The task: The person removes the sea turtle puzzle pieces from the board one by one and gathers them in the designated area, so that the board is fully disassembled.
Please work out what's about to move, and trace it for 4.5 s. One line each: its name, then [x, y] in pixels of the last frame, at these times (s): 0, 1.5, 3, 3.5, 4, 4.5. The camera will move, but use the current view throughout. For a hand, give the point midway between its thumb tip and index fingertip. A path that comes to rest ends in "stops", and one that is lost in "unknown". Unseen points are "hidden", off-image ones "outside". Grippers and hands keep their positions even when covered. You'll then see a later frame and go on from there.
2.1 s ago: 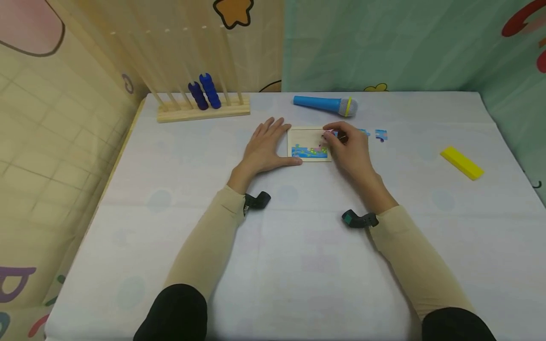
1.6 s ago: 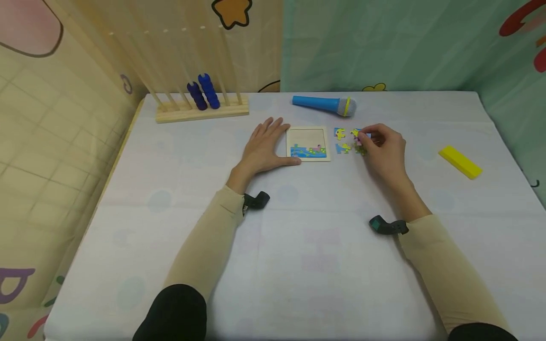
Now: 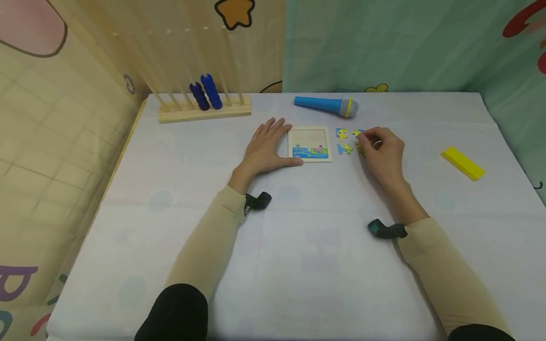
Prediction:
blue corner puzzle piece: [299, 152] [298, 154] [300, 151] [323, 154] [342, 165] [344, 164]
right hand: [361, 133] [303, 146] [299, 140] [322, 142] [344, 155] [340, 164]

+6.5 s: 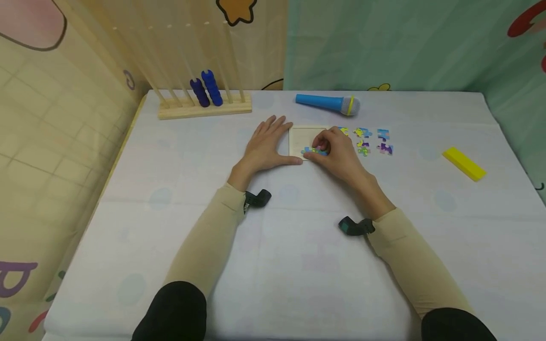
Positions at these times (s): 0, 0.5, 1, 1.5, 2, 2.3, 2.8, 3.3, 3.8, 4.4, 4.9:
blue and green puzzle piece: [311, 151] [310, 151] [311, 149] [322, 148] [363, 161] [367, 163] stops
right hand: [310, 151] [310, 150] [308, 148] [322, 142] [363, 151] [369, 153] [374, 150] [341, 144] [318, 150] stops

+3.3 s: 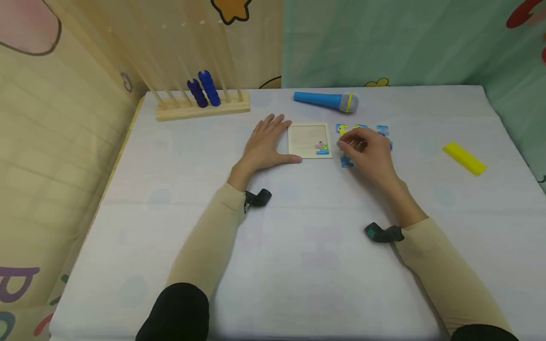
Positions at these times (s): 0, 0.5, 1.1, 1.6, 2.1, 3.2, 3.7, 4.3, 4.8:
pink, green and blue corner puzzle piece: [322, 149] [323, 147] [323, 147] [322, 147] [323, 146] [323, 147] [353, 146] [391, 160] [390, 161]
right hand: [340, 141] [317, 147] [319, 147] [318, 147] [319, 147] [320, 142] [351, 135] [392, 149] unknown

